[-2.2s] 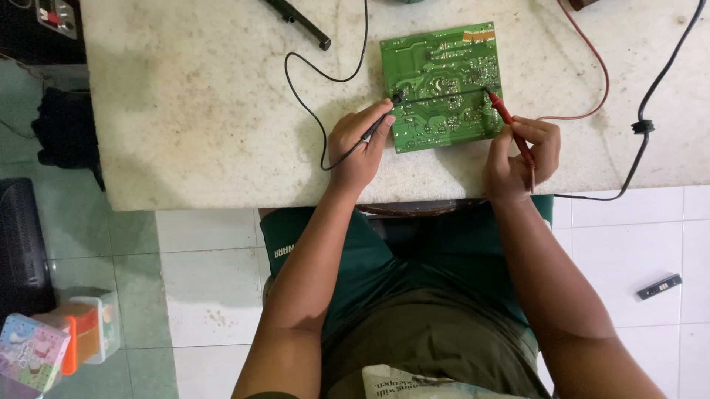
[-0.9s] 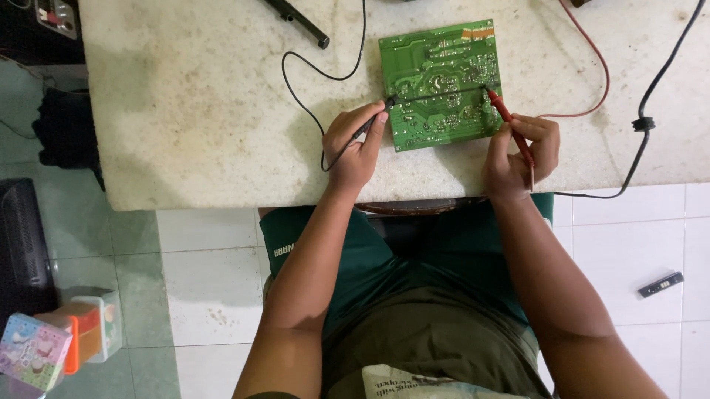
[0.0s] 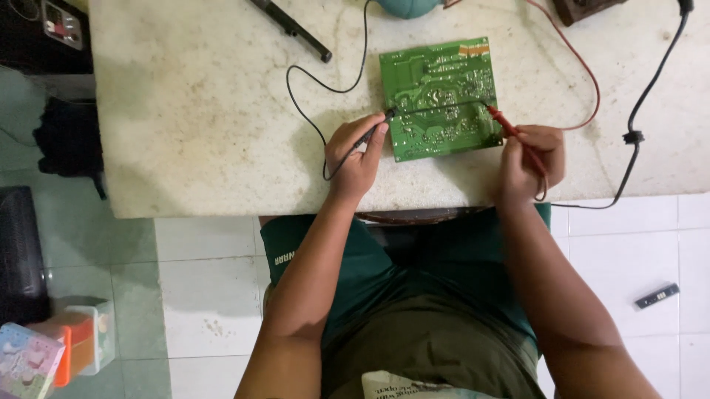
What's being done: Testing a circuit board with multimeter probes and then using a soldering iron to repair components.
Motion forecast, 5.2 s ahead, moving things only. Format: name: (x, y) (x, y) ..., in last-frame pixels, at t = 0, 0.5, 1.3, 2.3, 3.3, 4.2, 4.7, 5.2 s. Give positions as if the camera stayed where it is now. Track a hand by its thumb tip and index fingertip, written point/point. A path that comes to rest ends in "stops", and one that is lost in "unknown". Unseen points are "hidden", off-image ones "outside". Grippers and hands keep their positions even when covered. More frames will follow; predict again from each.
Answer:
red multimeter probe: (511, 131) (506, 94) (505, 93) (506, 94) stops
right hand: (519, 133)/(522, 142) (510, 101)/(520, 99) stops

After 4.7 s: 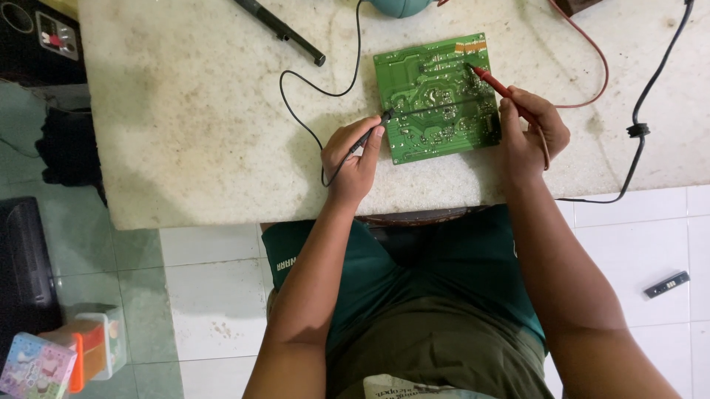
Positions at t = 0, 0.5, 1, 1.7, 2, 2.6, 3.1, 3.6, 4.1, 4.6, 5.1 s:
right hand: (506, 96)/(516, 93) (511, 97)/(519, 95) (496, 102)/(505, 101) stops

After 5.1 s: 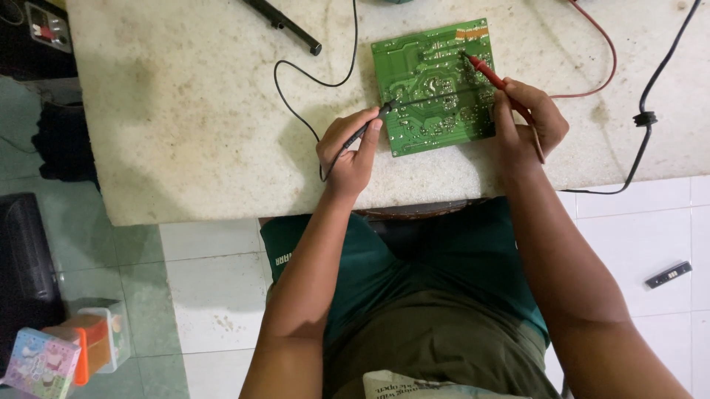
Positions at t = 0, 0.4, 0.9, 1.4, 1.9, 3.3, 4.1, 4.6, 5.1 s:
black multimeter probe: (369, 123) (376, 81) (374, 87) (375, 87) (376, 86) (375, 87) (373, 96) stops
red multimeter probe: (500, 84) (500, 84) (499, 83) (498, 83) (499, 84) (484, 122) stops
left hand: (380, 118)/(379, 110) (389, 79)/(390, 70) (390, 78)/(389, 73) (391, 79)/(390, 72) (391, 79)/(390, 75) (391, 79)/(390, 74) (388, 88)/(387, 89) stops
right hand: (502, 89)/(507, 87) (503, 92)/(508, 89) (499, 87)/(508, 87) (500, 87)/(510, 86) (501, 87)/(508, 87) (486, 123)/(490, 132) stops

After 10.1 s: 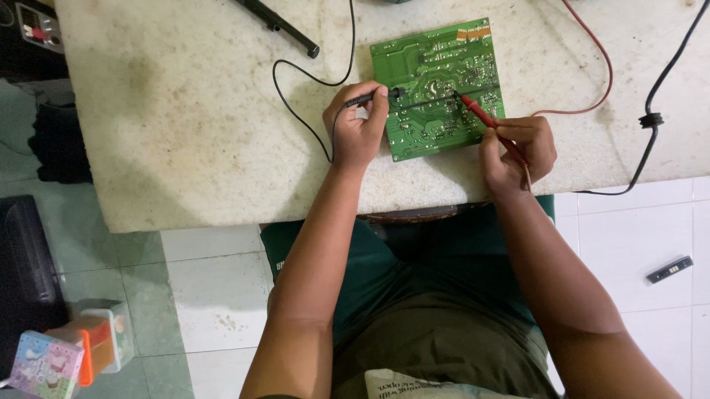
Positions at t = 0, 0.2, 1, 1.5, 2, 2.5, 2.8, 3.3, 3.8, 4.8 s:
black multimeter probe: (373, 95) (373, 96) (373, 95) (372, 95) (366, 96) (364, 110) (373, 108) (368, 95) stops
red multimeter probe: (490, 123) (490, 123) (573, 71) (576, 98) (576, 98) (576, 98) (576, 98) (579, 81) (556, 106) (508, 140)
left hand: (385, 88)/(387, 88) (387, 88)/(387, 89) (381, 88)/(383, 85) (384, 86)/(385, 85) (380, 86)/(377, 86) (373, 100)/(371, 100) (383, 99)/(383, 100) (380, 86)/(381, 86) (384, 85)/(384, 87) (391, 84)/(390, 82)
right hand: (490, 125)/(496, 133) (491, 124)/(497, 133) (563, 70)/(592, 63) (500, 261)/(481, 238) (392, 295)/(383, 293) (387, 251)/(379, 258) (490, 207)/(472, 230) (570, 75)/(574, 63) (534, 99)/(548, 102) (499, 120)/(502, 129)

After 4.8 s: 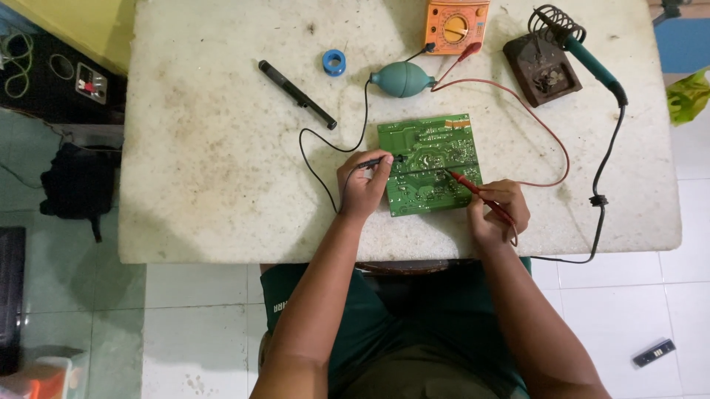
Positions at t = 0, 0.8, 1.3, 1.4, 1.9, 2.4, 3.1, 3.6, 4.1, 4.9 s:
black multimeter probe: (378, 162) (392, 166) stops
red multimeter probe: (479, 194) (480, 192) (481, 190) (482, 190) (484, 190) (484, 190) (484, 190) (484, 190) (496, 186) (494, 184)

